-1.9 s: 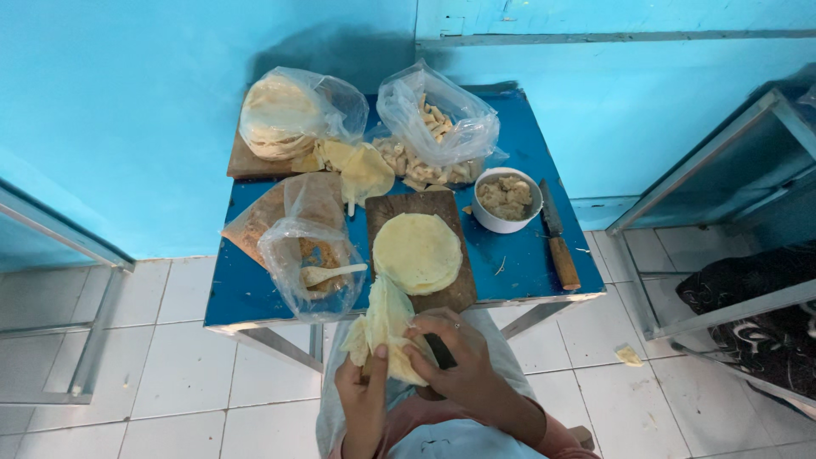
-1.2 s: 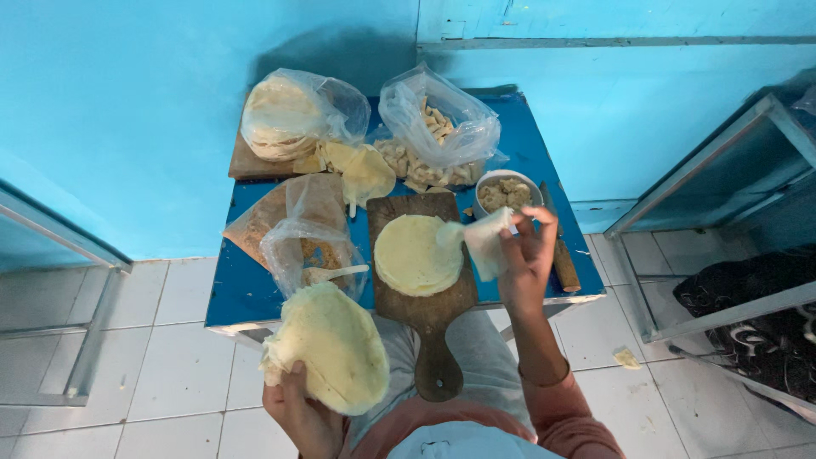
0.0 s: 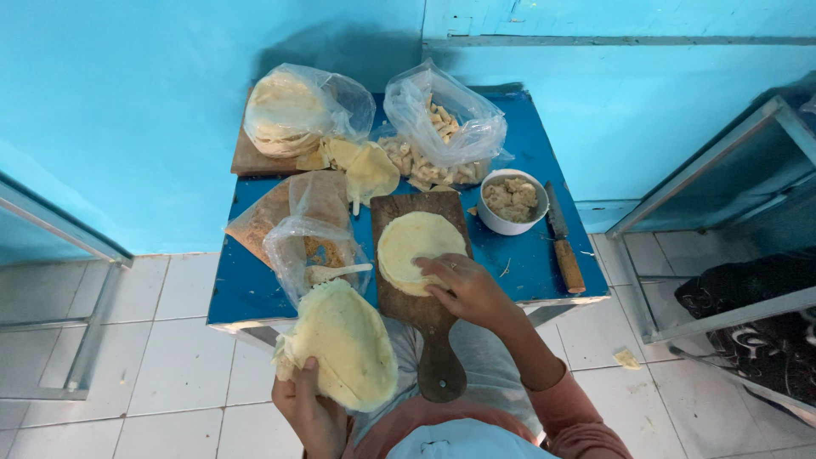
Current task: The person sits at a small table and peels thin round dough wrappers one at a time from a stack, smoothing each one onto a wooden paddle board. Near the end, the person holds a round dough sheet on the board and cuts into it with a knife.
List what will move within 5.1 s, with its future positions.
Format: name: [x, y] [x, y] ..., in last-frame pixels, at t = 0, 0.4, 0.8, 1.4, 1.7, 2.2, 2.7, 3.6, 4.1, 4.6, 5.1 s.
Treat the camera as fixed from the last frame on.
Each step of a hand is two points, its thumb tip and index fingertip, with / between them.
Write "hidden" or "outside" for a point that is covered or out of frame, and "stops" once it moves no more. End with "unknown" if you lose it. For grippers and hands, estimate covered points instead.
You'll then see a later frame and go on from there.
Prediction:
bunch of thin dough wrappers: [339, 346] [341, 343] [352, 340] [390, 336] [393, 336] [392, 337] [387, 345] [337, 346] [310, 354] [314, 355] [328, 351]
thin round dough wrapper: hidden hidden hidden hidden hidden hidden [416, 357] [425, 331] [460, 203] [420, 251] [417, 253]
left hand: [310, 361]/[304, 337] [313, 358]/[308, 335] [325, 352]/[324, 329] [391, 361]/[390, 343] [405, 364]/[400, 348] [403, 352]/[388, 335] [389, 346]/[380, 337] [315, 361]/[307, 338] [288, 368]/[278, 349] [295, 364]/[284, 347] [310, 359]/[300, 343]
right hand: [427, 290]/[417, 262] [429, 281]/[418, 262] [426, 298]/[416, 272] [412, 355]/[424, 324] [413, 356]/[423, 329] [420, 364]/[436, 303] [431, 331]/[438, 288] [445, 319]/[446, 283] [465, 194]/[467, 172] [428, 273]/[414, 247] [412, 253]/[401, 220]

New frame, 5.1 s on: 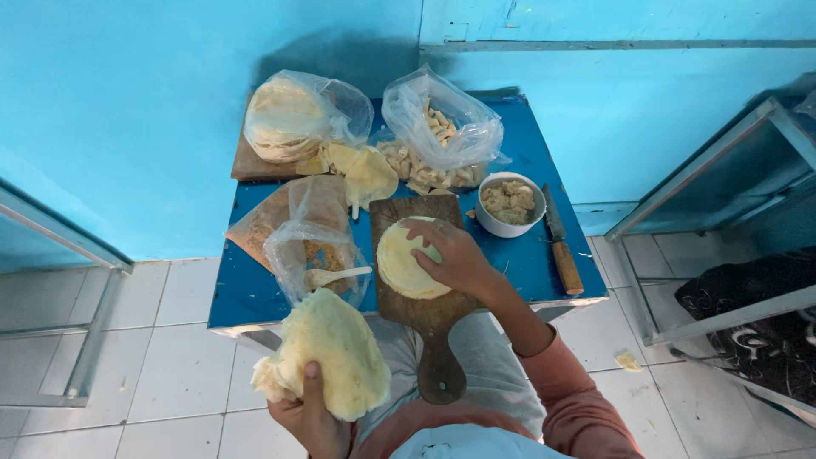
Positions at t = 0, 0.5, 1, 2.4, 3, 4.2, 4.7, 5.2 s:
bunch of thin dough wrappers: [328, 354] [330, 354] [331, 352] [394, 330] [394, 336] [357, 335] [322, 350] [402, 333]
thin round dough wrapper: hidden hidden hidden hidden hidden [451, 308] [547, 307] [429, 344]
left hand: [311, 362]/[301, 347] [317, 363]/[306, 347] [317, 361]/[305, 345] [399, 361]/[393, 335] [398, 352]/[386, 331] [337, 349]/[317, 332] [329, 349]/[307, 334] [406, 340]/[386, 318]
right hand: [411, 256]/[400, 224] [408, 277]/[392, 249] [399, 281]/[391, 256] [426, 356]/[434, 330] [429, 341]/[436, 304] [487, 298]/[503, 264] [554, 292]/[583, 265] [439, 330]/[457, 287]

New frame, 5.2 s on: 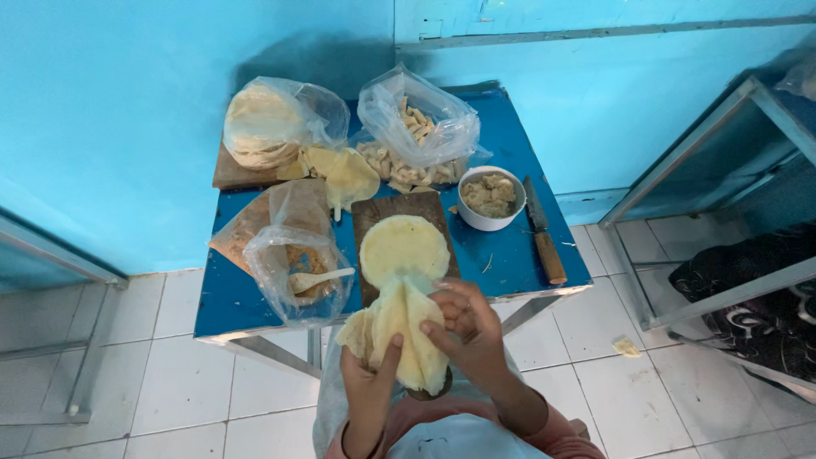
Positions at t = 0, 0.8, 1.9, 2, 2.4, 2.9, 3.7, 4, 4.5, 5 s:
bunch of thin dough wrappers: [393, 331] [388, 342] [388, 343] [382, 339] [353, 339] [307, 356] [310, 358] [311, 355] [311, 356] [329, 350]
thin round dough wrapper: [421, 342] [413, 354] [410, 356] [407, 344] [427, 328] [479, 360] [404, 249] stops
left hand: [398, 338]/[377, 318] [404, 346]/[384, 329] [389, 337]/[375, 336] [374, 335]/[361, 333] [330, 339]/[317, 330] [286, 356]/[284, 340] [289, 357]/[284, 342] [291, 355]/[284, 340] [289, 357]/[282, 342] [310, 352]/[301, 336]
right hand: [429, 327]/[444, 283] [405, 337]/[412, 289] [401, 334]/[412, 284] [412, 322]/[423, 279] [452, 306]/[461, 264] [457, 319]/[446, 278] [420, 276]/[404, 258] [403, 280]/[387, 256] [385, 281]/[368, 266] [420, 292]/[415, 264]

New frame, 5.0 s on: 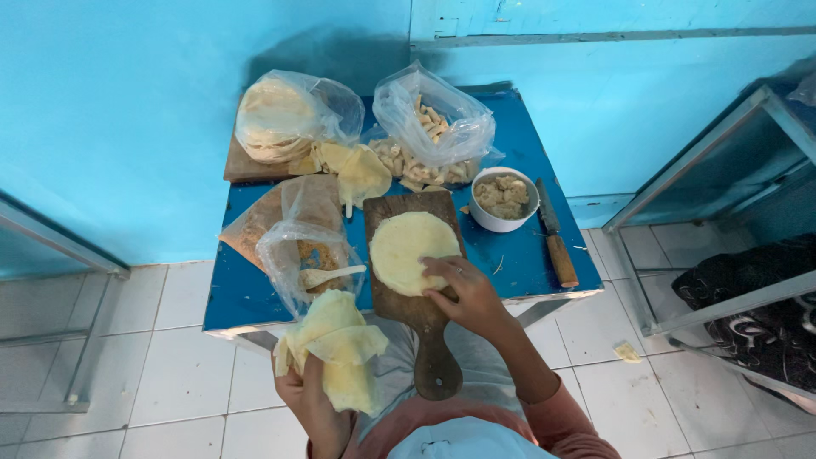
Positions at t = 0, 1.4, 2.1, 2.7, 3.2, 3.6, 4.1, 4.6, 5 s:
bunch of thin dough wrappers: [335, 347] [337, 346] [366, 353] [381, 340] [353, 343] [353, 345] [353, 346] [368, 335] [376, 330]
thin round dough wrapper: hidden hidden hidden [409, 373] [429, 271] [415, 255] stops
left hand: [317, 348]/[307, 331] [320, 346]/[310, 329] [364, 338]/[351, 320] [387, 330]/[384, 308] [345, 331]/[337, 309] [341, 333]/[334, 313] [343, 334]/[335, 316] [353, 342]/[348, 320] [373, 350]/[363, 327]
right hand: [427, 291]/[424, 263] [425, 284]/[415, 268] [379, 348]/[379, 320] [418, 332]/[401, 301] [418, 228]/[409, 197] [424, 240]/[421, 190] [427, 247]/[419, 202] [402, 369]/[402, 318] [403, 362]/[410, 322]

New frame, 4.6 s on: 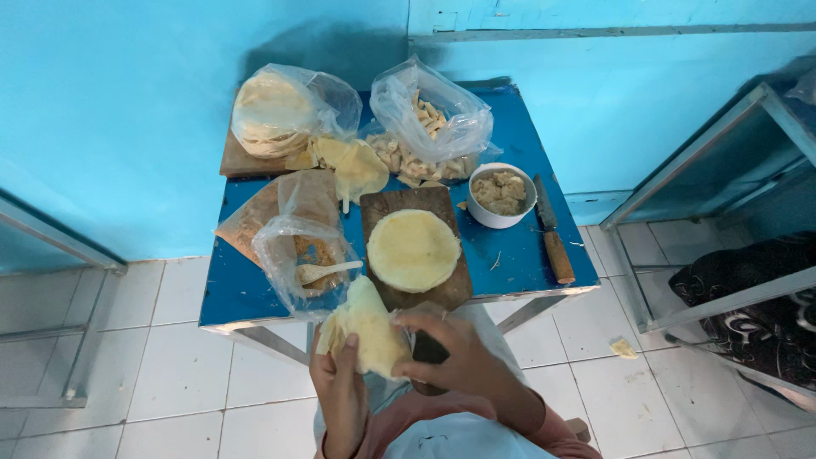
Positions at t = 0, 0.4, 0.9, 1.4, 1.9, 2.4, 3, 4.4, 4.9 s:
bunch of thin dough wrappers: [365, 330] [373, 325] [384, 332] [384, 331] [401, 331] [386, 323] [398, 328] [415, 357] [400, 355]
left hand: [350, 338]/[346, 315] [370, 346]/[360, 322] [394, 349]/[378, 328] [382, 342]/[378, 330] [376, 331]/[366, 317] [366, 347]/[380, 333] [397, 345]/[401, 338] [413, 365]/[410, 350] [389, 358]/[387, 347]
right hand: [399, 364]/[399, 314] [400, 357]/[407, 317] [401, 346]/[410, 314] [408, 344]/[414, 301] [434, 313]/[444, 280] [413, 367]/[420, 345] [411, 337]/[423, 309] [422, 325]/[415, 269] [412, 333]/[412, 282]

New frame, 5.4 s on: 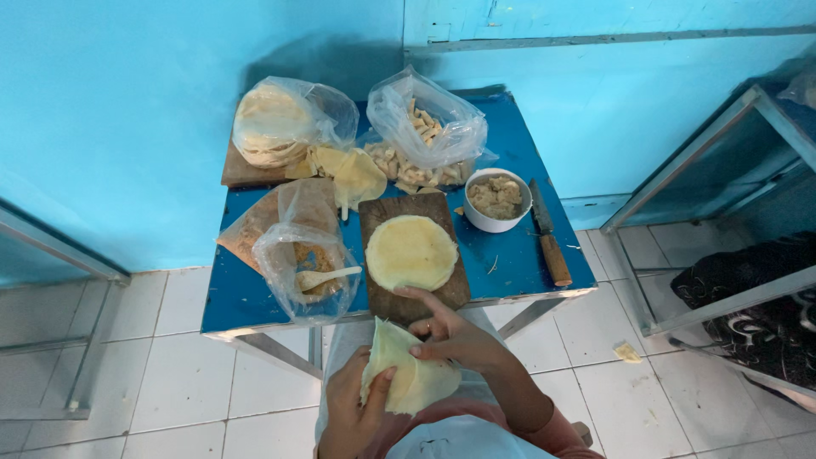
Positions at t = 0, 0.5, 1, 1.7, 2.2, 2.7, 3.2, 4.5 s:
bunch of thin dough wrappers: [405, 370] [359, 348] [307, 376] [300, 375] [308, 371] [315, 367] [316, 370] [404, 336]
thin round dough wrapper: [428, 376] [418, 344] [438, 334] [410, 245] [412, 254] stops
left hand: [389, 369]/[390, 360] [341, 354]/[338, 334] [271, 372]/[265, 347] [268, 377]/[256, 355] [278, 372]/[270, 352] [288, 367]/[280, 347] [288, 368]/[279, 348] [382, 346]/[398, 333]
right hand: [413, 351]/[398, 290] [428, 322]/[423, 277] [455, 309]/[456, 271] [417, 270]/[401, 249] [424, 287]/[406, 270] [449, 251]/[448, 211] [439, 280]/[427, 249] [395, 370]/[403, 325]

